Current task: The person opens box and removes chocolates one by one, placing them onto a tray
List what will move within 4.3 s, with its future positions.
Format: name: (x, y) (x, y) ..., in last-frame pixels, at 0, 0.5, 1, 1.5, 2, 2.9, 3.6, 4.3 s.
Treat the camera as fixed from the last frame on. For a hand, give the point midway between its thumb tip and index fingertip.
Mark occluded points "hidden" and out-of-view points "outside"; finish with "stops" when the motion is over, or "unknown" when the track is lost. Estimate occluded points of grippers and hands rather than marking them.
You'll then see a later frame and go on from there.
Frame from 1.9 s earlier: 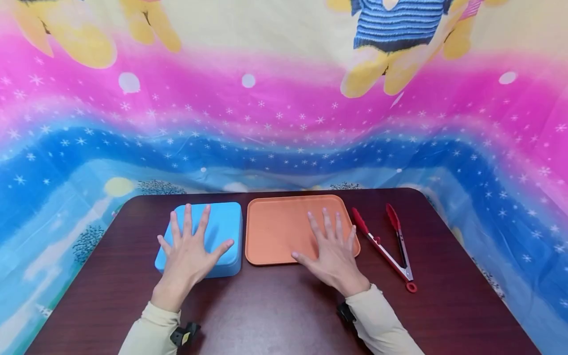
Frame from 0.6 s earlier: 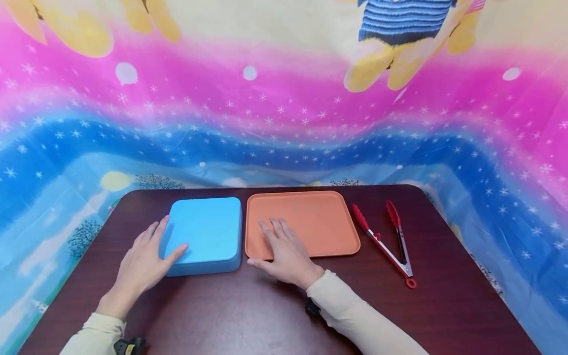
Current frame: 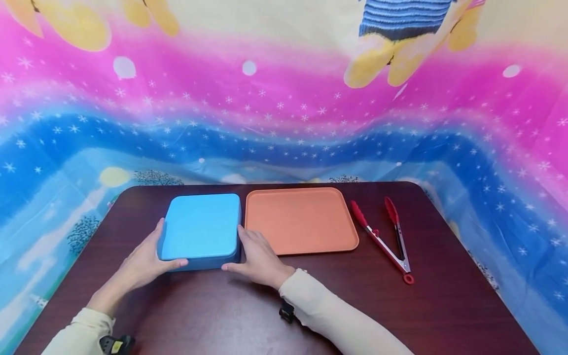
blue box lid: (201, 226) (199, 227) (199, 228) (199, 227) (200, 226) (200, 220) (201, 214) (202, 204)
left hand: (174, 238) (170, 240) (170, 245) (172, 245) (173, 244) (174, 237) (174, 225) (169, 214)
right hand: (233, 245) (233, 242) (231, 241) (231, 241) (231, 240) (230, 233) (234, 225) (242, 212)

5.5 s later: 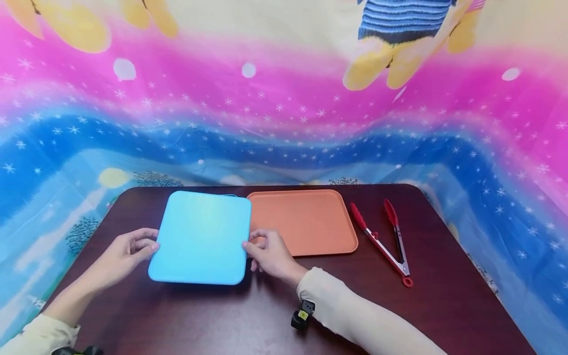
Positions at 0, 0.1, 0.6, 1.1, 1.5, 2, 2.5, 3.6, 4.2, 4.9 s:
blue box lid: (202, 237) (200, 241) (189, 264) (189, 281) (203, 294) (214, 307) (222, 310) stops
left hand: (161, 240) (160, 245) (147, 262) (145, 282) (159, 294) (167, 312) (176, 313) (184, 302) (175, 266) (167, 223)
right hand: (245, 244) (244, 249) (235, 270) (237, 285) (251, 296) (261, 307) (268, 305) (271, 301) (285, 276) (325, 254)

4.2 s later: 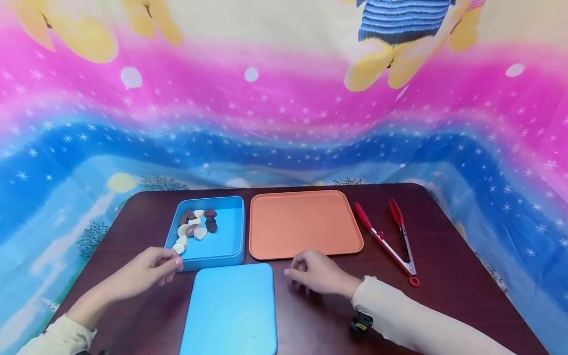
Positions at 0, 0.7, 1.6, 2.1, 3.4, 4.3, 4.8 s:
red and steel tongs: (394, 242) (394, 242) (394, 242) (392, 237) (364, 220) (284, 240) (258, 237)
left hand: (182, 267) (173, 225) (176, 217) stops
right hand: (290, 276) (330, 254) (387, 230) (399, 238) (374, 227) (295, 244) (264, 243)

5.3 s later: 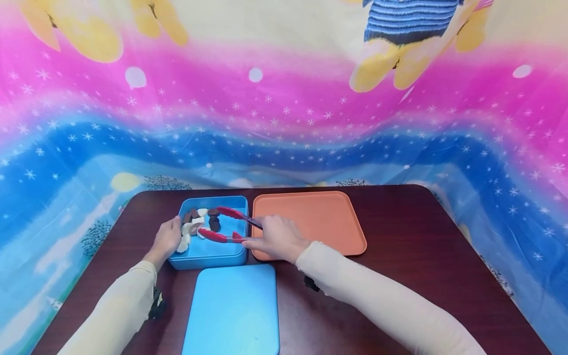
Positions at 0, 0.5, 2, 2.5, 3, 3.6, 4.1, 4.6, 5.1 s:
red and steel tongs: (243, 229) (238, 231) (260, 227) (288, 218) (297, 217) (294, 218) (295, 220) (281, 221) (252, 233)
dark chocolate piece: (216, 227) (216, 226) (225, 211) (257, 200) (270, 202) (268, 206) stops
right hand: (250, 237) (248, 243) (270, 235) (298, 225) (306, 223) (305, 227) (306, 227) (289, 228) (262, 239)

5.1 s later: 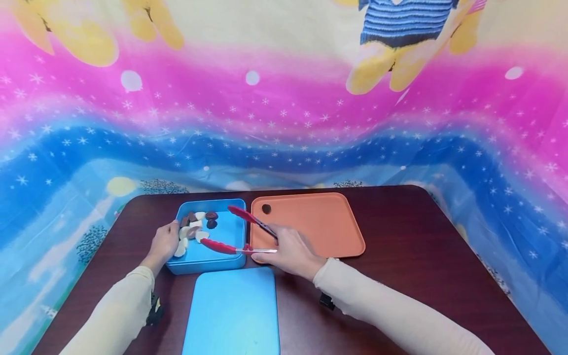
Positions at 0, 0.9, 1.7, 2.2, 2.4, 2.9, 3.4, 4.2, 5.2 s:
red and steel tongs: (250, 236) (233, 239) (229, 237) (228, 240) (228, 240) (234, 238) (246, 239) (267, 232) (293, 224)
white chocolate piece: (201, 236) (201, 236) (201, 236) (201, 236) (200, 235) (204, 229) (213, 227) (234, 215) (267, 210)
right hand: (260, 242) (241, 243) (239, 246) (237, 246) (237, 245) (244, 243) (258, 245) (279, 239) (306, 234)

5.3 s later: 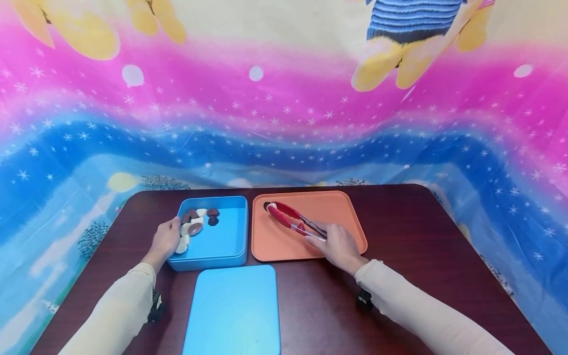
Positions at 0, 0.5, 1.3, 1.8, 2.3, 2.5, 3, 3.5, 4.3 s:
red and steel tongs: (298, 222) (304, 221) (305, 218) (295, 215) (277, 227) (269, 231) (257, 231) (250, 232) (234, 237)
right hand: (311, 231) (316, 229) (315, 226) (305, 224) (287, 234) (281, 239) (269, 238) (261, 237) (246, 240)

